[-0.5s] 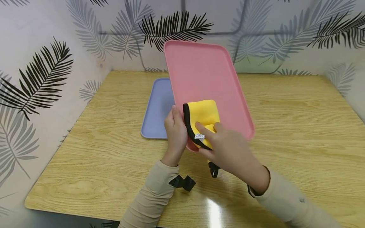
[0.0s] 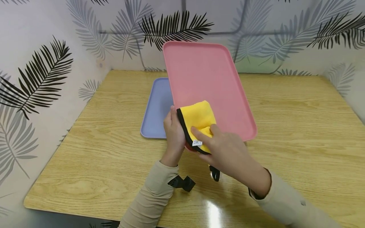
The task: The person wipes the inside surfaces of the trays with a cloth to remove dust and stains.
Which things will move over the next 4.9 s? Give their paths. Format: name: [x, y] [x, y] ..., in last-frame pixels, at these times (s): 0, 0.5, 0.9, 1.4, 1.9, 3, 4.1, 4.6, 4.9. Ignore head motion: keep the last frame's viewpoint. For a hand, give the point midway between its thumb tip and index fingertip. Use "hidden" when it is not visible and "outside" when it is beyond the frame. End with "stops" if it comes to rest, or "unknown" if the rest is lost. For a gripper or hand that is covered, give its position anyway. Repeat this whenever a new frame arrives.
pink plastic tray: [208, 94] [209, 93] [208, 93] [206, 94] [207, 94] [226, 102] [236, 107] [238, 108] [239, 107]
yellow cloth with black trim: [197, 125] [205, 125] [218, 121] [234, 118] [244, 117] [264, 111] [265, 114] stops
left hand: [180, 110] [181, 109] [181, 109] [180, 108] [182, 108] [198, 106] [209, 108] [213, 109] [214, 109]
right hand: [194, 141] [203, 142] [215, 137] [228, 131] [237, 128] [261, 113] [261, 116] stops

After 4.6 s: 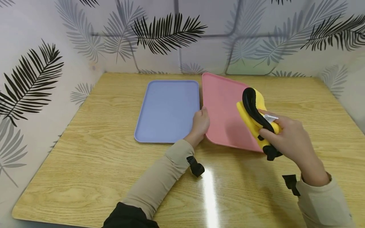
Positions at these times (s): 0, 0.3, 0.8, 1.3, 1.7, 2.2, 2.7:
yellow cloth with black trim: [258, 119] [257, 120] [256, 121] [253, 123] [253, 124] [253, 125] [268, 127]
right hand: [254, 121] [254, 121] [258, 131] [256, 133] [255, 134] [254, 134] [263, 128]

